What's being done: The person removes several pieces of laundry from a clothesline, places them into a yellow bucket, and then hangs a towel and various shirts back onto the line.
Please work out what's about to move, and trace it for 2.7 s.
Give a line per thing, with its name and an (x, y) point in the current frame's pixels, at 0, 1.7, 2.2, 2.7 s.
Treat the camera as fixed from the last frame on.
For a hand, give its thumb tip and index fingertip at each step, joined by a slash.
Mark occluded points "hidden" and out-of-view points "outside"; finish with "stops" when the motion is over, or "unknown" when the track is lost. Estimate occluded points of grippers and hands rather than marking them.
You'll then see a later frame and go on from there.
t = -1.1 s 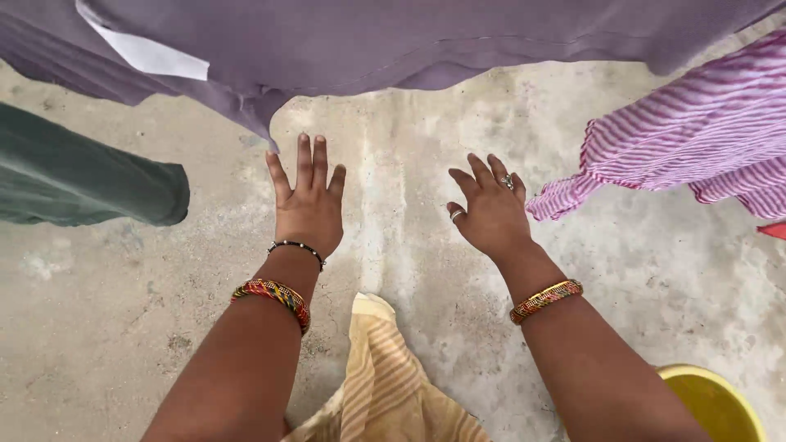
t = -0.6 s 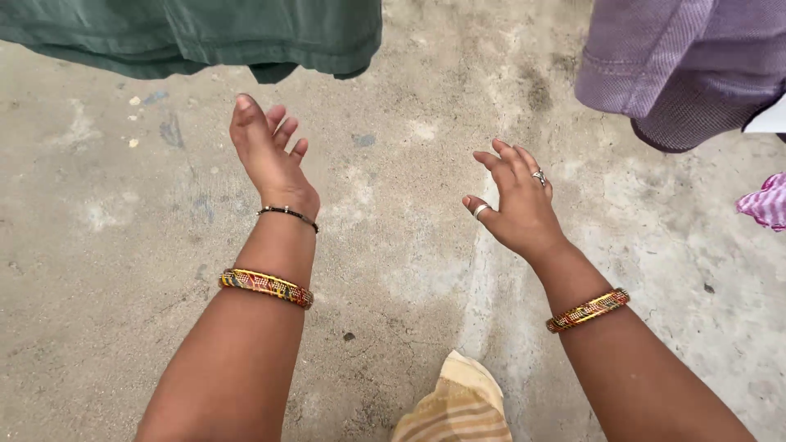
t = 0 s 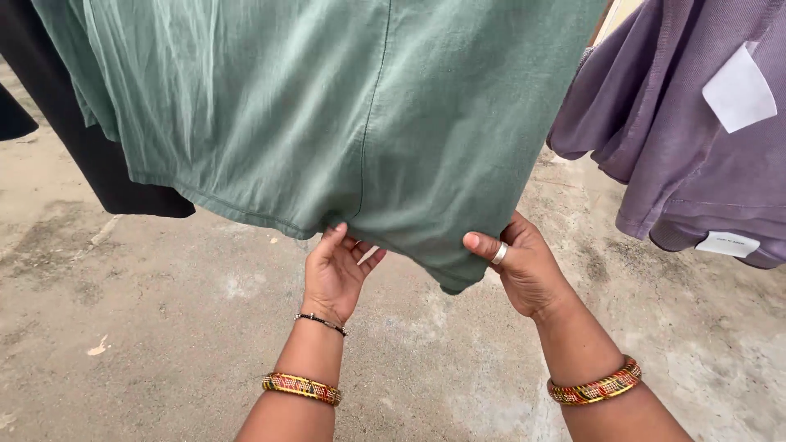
green garment: (338, 117) (446, 61) stops
purple shirt with white tags: (694, 135) outside outside outside
left hand: (364, 232)/(368, 224) outside unknown

